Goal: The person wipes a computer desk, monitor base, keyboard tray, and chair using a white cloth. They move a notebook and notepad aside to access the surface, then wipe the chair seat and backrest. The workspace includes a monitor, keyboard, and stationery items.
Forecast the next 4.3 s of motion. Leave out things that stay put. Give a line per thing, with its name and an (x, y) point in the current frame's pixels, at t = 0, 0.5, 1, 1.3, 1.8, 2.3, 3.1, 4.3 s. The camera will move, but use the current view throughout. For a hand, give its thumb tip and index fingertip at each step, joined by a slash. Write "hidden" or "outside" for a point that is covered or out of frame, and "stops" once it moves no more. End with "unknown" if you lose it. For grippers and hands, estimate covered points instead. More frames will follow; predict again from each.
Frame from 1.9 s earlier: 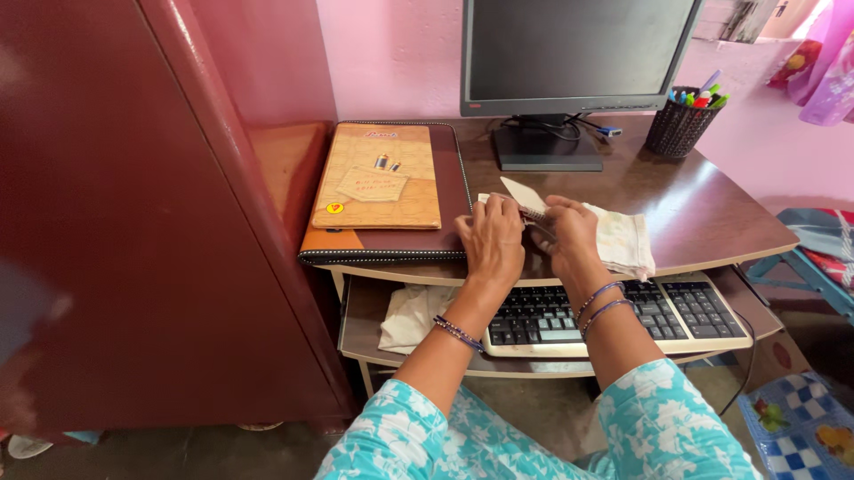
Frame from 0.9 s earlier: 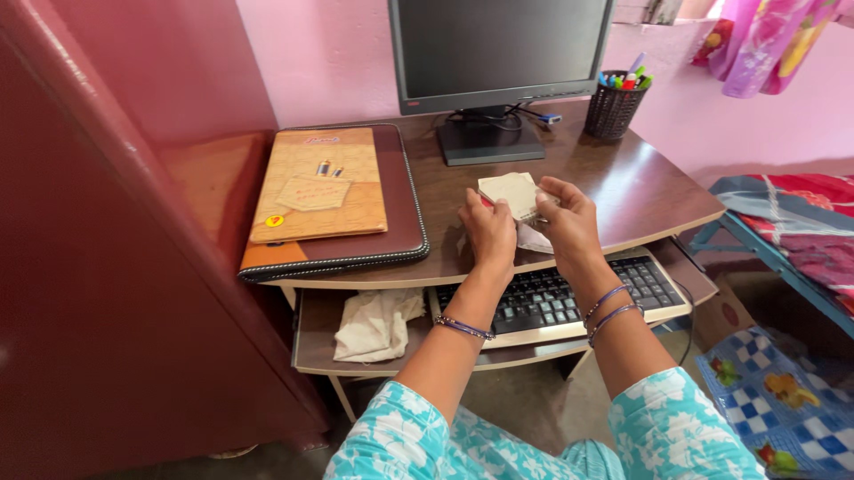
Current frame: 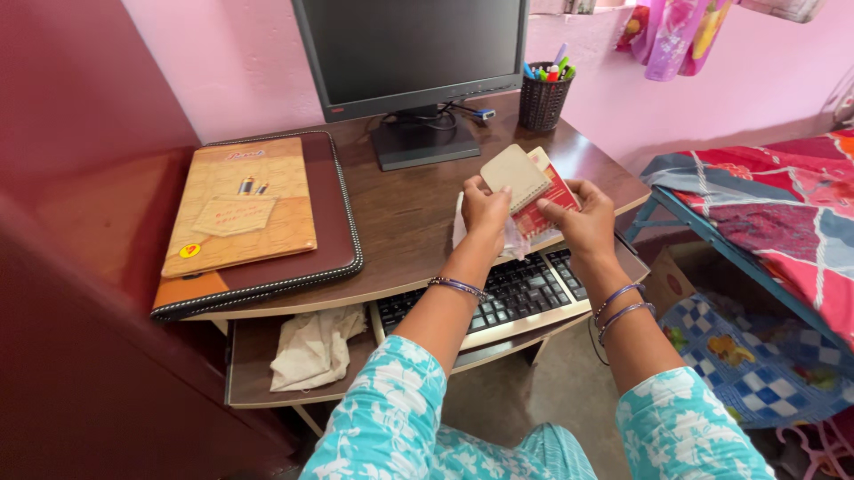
small cream spiral notepad: (514, 176) (500, 178) (516, 193) stops
red spiral notepad: (548, 200) (681, 200) (686, 256) (663, 256) (636, 246) (626, 243) (633, 241) (608, 236)
left hand: (508, 191)/(480, 179) (540, 192)/(523, 154) (600, 281)/(606, 281) (592, 278)/(598, 281) (584, 276)/(597, 268) (590, 271)/(599, 268) (590, 274)/(597, 273) (556, 228)/(568, 220)
right hand: (542, 201)/(554, 182) (689, 214)/(702, 207) (694, 276)/(713, 267) (667, 274)/(680, 265) (631, 268)/(632, 264) (616, 265)/(643, 257) (618, 282)/(626, 271) (607, 220)/(604, 203)

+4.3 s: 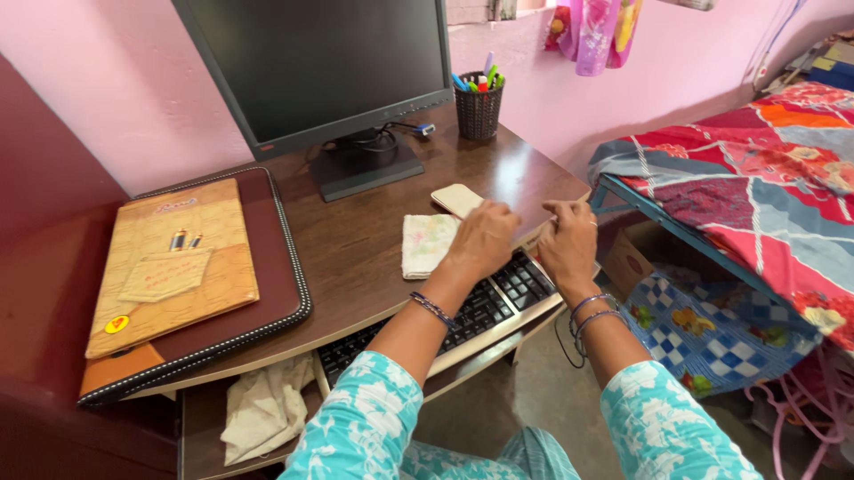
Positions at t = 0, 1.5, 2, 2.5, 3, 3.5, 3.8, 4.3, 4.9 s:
small cream spiral notepad: (456, 200) (486, 204) (554, 219) (591, 251) (554, 245) stops
folded white floral cloth: (427, 244) (427, 244) (427, 244) (427, 244) (427, 244) (427, 244) (427, 244) (428, 236) (411, 235)
left hand: (503, 236)/(514, 227) (455, 225)/(462, 205) (466, 223)/(471, 215) (512, 231)/(521, 225) (511, 230)/(517, 228) (510, 228)/(519, 227) (498, 217)/(506, 212) (449, 239)/(439, 214) (431, 232)/(425, 211)
right hand: (551, 221)/(546, 204) (500, 214)/(509, 206) (576, 228)/(588, 206) (616, 263)/(627, 241) (566, 251)/(568, 237) (573, 249)/(579, 229) (567, 227)/(568, 205) (481, 217)/(471, 199) (455, 224)/(449, 210)

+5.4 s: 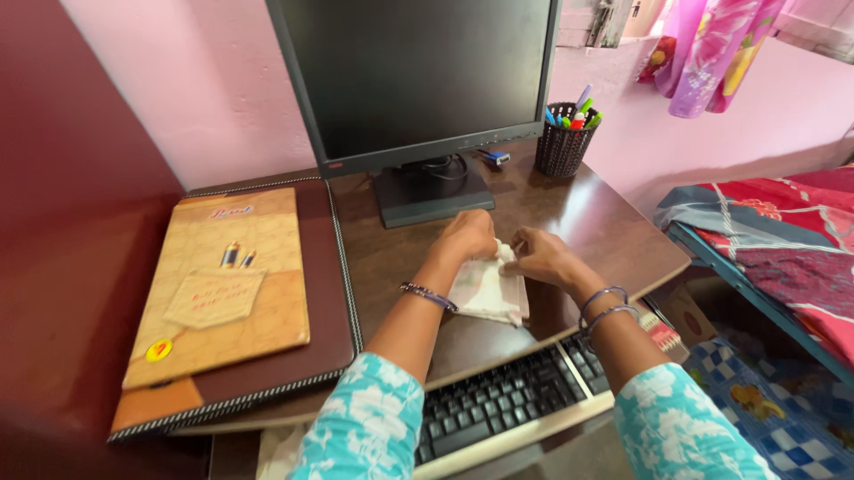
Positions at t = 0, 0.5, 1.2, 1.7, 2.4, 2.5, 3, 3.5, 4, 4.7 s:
folded white floral cloth: (488, 285) (506, 169) outside outside (617, 124) (599, 168) (438, 432) outside outside (273, 475)
crumpled off-white cloth: (280, 451) (280, 451) (280, 451) (280, 451) (280, 451) (280, 451) (280, 451) (285, 464) (274, 446) (374, 475)
left hand: (492, 255)/(487, 244) (508, 207)/(506, 194) (626, 27)/(613, 12) outside (567, 132)/(539, 131) (566, 169)/(527, 169) (422, 407)/(407, 405) outside outside outside/(203, 466)
right hand: (505, 271)/(515, 247) (513, 215)/(511, 210) (632, 34)/(613, 30) (661, 0)/outside (574, 120)/(558, 118) (556, 156)/(534, 148) (406, 387)/(376, 367) outside outside/(258, 471) outside

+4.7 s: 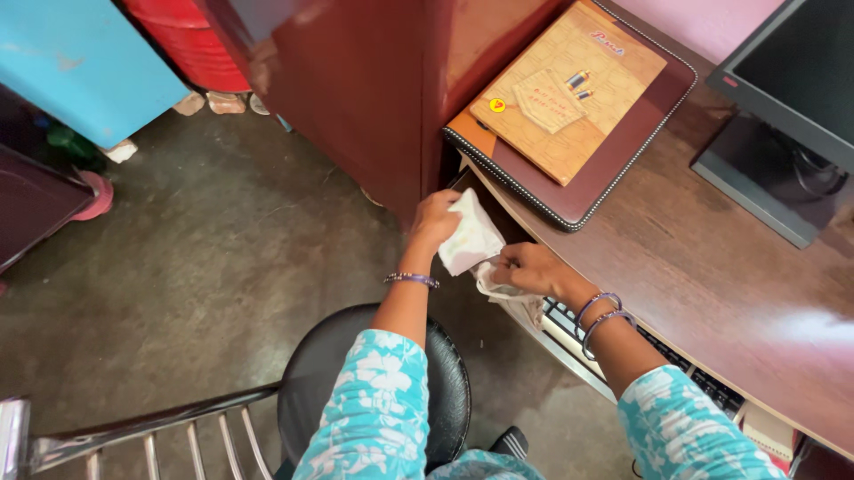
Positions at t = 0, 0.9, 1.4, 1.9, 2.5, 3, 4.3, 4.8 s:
folded white floral cloth: (470, 233) (465, 212) (471, 222) stops
crumpled off-white cloth: (510, 292) (532, 306) (544, 296) (541, 339) (551, 366) (547, 372) (433, 474) outside
left hand: (459, 212)/(459, 196) (501, 243)/(495, 205) (511, 251)/(508, 234) (550, 330)/(536, 312) (565, 352)/(542, 339) (562, 361)/(536, 347) (432, 479)/(416, 446) outside
right hand: (494, 278)/(506, 278) (520, 287)/(528, 286) (548, 283)/(557, 283) (566, 357)/(568, 338) (612, 415)/(609, 405) (607, 436)/(600, 415) outside outside

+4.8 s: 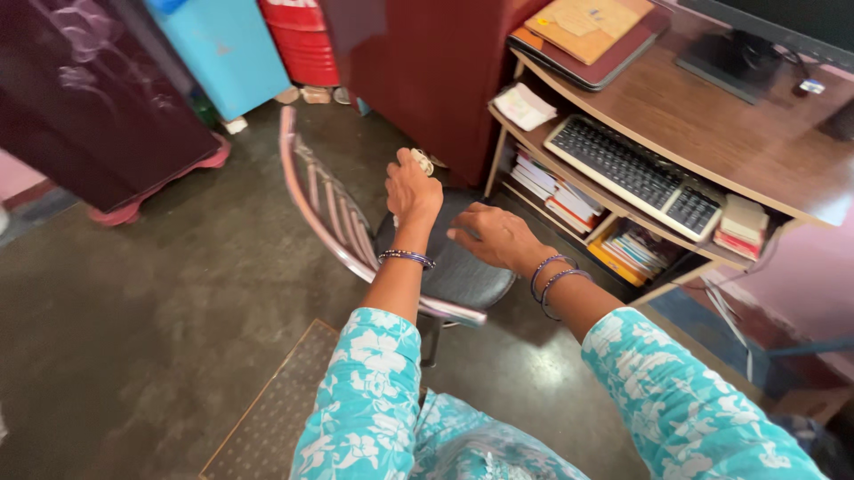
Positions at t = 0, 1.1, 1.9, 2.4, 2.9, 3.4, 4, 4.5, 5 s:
crumpled off-white cloth: (422, 163) (343, 186) (453, 202) (505, 185) (598, 327) (572, 327) (520, 301) (552, 297) (474, 253)
chrome chair with black seat: (424, 267) (430, 264) (487, 271) (503, 269) (489, 251) (491, 250) (531, 271) (502, 249) (540, 267)
left hand: (425, 179)/(411, 159) (352, 200)/(329, 185) (458, 218)/(436, 203) (504, 193)/(490, 182) (629, 351)/(629, 324) (629, 335)/(615, 322) (550, 291)/(527, 279) (590, 332)/(585, 303) (549, 270)/(526, 268)
right hand: (453, 236)/(456, 226) (422, 316)/(422, 313) (533, 332)/(532, 326) (574, 264)/(572, 283) (647, 263)/(629, 254) (641, 264)/(620, 256) (621, 263)/(625, 275) (626, 260)/(624, 272) (631, 254)/(623, 265)

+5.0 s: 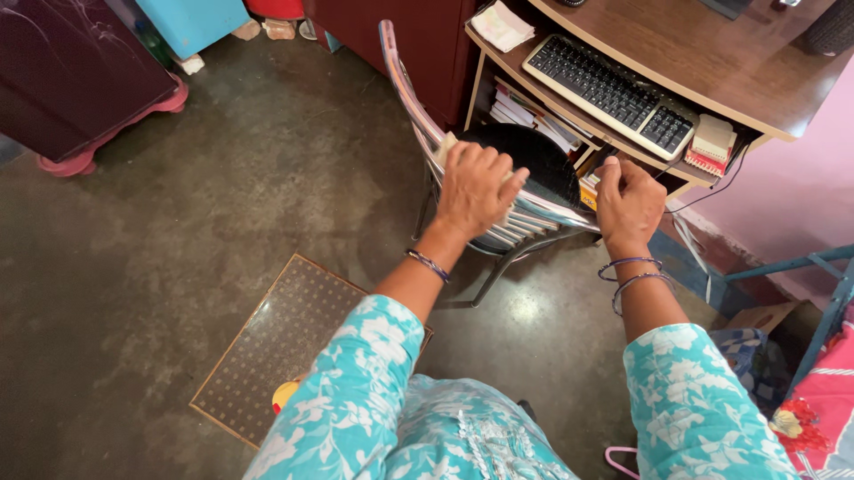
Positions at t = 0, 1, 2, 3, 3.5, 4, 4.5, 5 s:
crumpled off-white cloth: (454, 157) (538, 201) (511, 210) (495, 177) (499, 175) (478, 173) (413, 108) (403, 82)
chrome chair with black seat: (520, 203) (484, 184) (500, 199) (515, 208) (520, 202) (493, 200) (453, 183) (475, 190)
left hand: (529, 172)/(505, 174) (557, 231)/(575, 204) (539, 172)/(515, 187) (498, 141)/(488, 160) (500, 138)/(490, 157) (483, 138)/(472, 156) (426, 108)/(429, 105) (454, 120)/(421, 90)
right hand: (611, 157)/(601, 171) (607, 162)/(601, 171) (563, 176)/(570, 180) (551, 192)/(552, 201) (553, 190)/(554, 199) (537, 189)/(538, 193) (464, 148)/(472, 164) (482, 168)/(474, 166)

